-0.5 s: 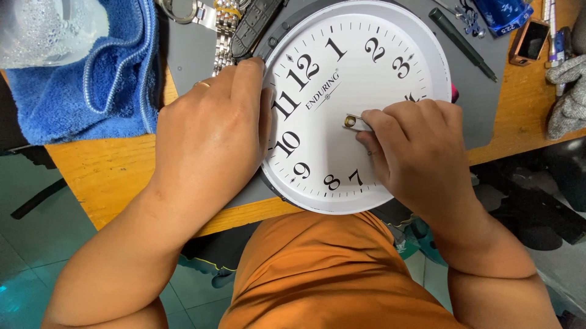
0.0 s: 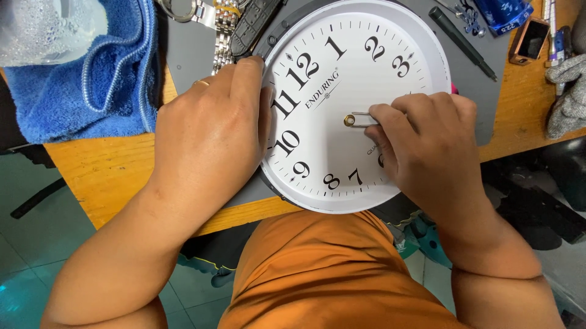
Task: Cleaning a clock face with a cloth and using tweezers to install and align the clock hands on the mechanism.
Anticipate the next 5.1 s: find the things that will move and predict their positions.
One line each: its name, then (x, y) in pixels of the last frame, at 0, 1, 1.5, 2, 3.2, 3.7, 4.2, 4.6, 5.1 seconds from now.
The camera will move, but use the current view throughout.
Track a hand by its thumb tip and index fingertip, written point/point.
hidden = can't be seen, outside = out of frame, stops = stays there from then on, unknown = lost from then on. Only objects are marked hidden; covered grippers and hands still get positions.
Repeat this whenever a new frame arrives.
metal tweezers: (368, 120) (376, 118) (367, 130) (367, 126) (377, 123) (363, 130) (393, 114) (383, 112) (383, 112)
right hand: (373, 122)/(377, 112) (375, 124)/(384, 116) (367, 134)/(377, 126) (370, 129)/(377, 121) (379, 128)/(386, 119) (366, 133)/(372, 125) (383, 116)/(396, 101) (347, 121)/(349, 104) (359, 122)/(348, 105)

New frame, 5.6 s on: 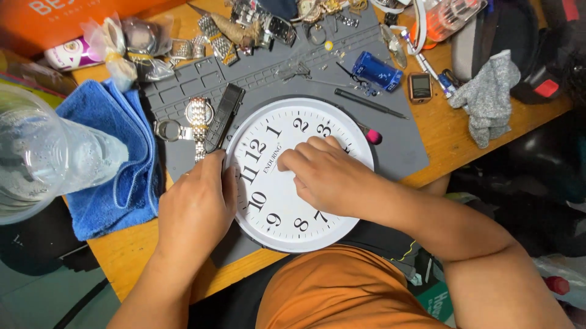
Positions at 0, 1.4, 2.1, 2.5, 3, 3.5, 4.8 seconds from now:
white round wall clock: (299, 175) (300, 174) (300, 174) (300, 174) (299, 172) (282, 180) (190, 295)
left hand: (230, 172)/(220, 164) (224, 165)/(214, 152) (198, 169)/(192, 156) (248, 243)/(227, 219) (251, 236)/(240, 212) (232, 253)/(219, 229) outside/(100, 312)
right hand: (302, 177)/(285, 169) (418, 113)/(431, 91) (419, 101)/(415, 86) (371, 174)/(372, 143) (370, 173)/(368, 143) (335, 196)/(353, 175) (320, 219)/(311, 186)

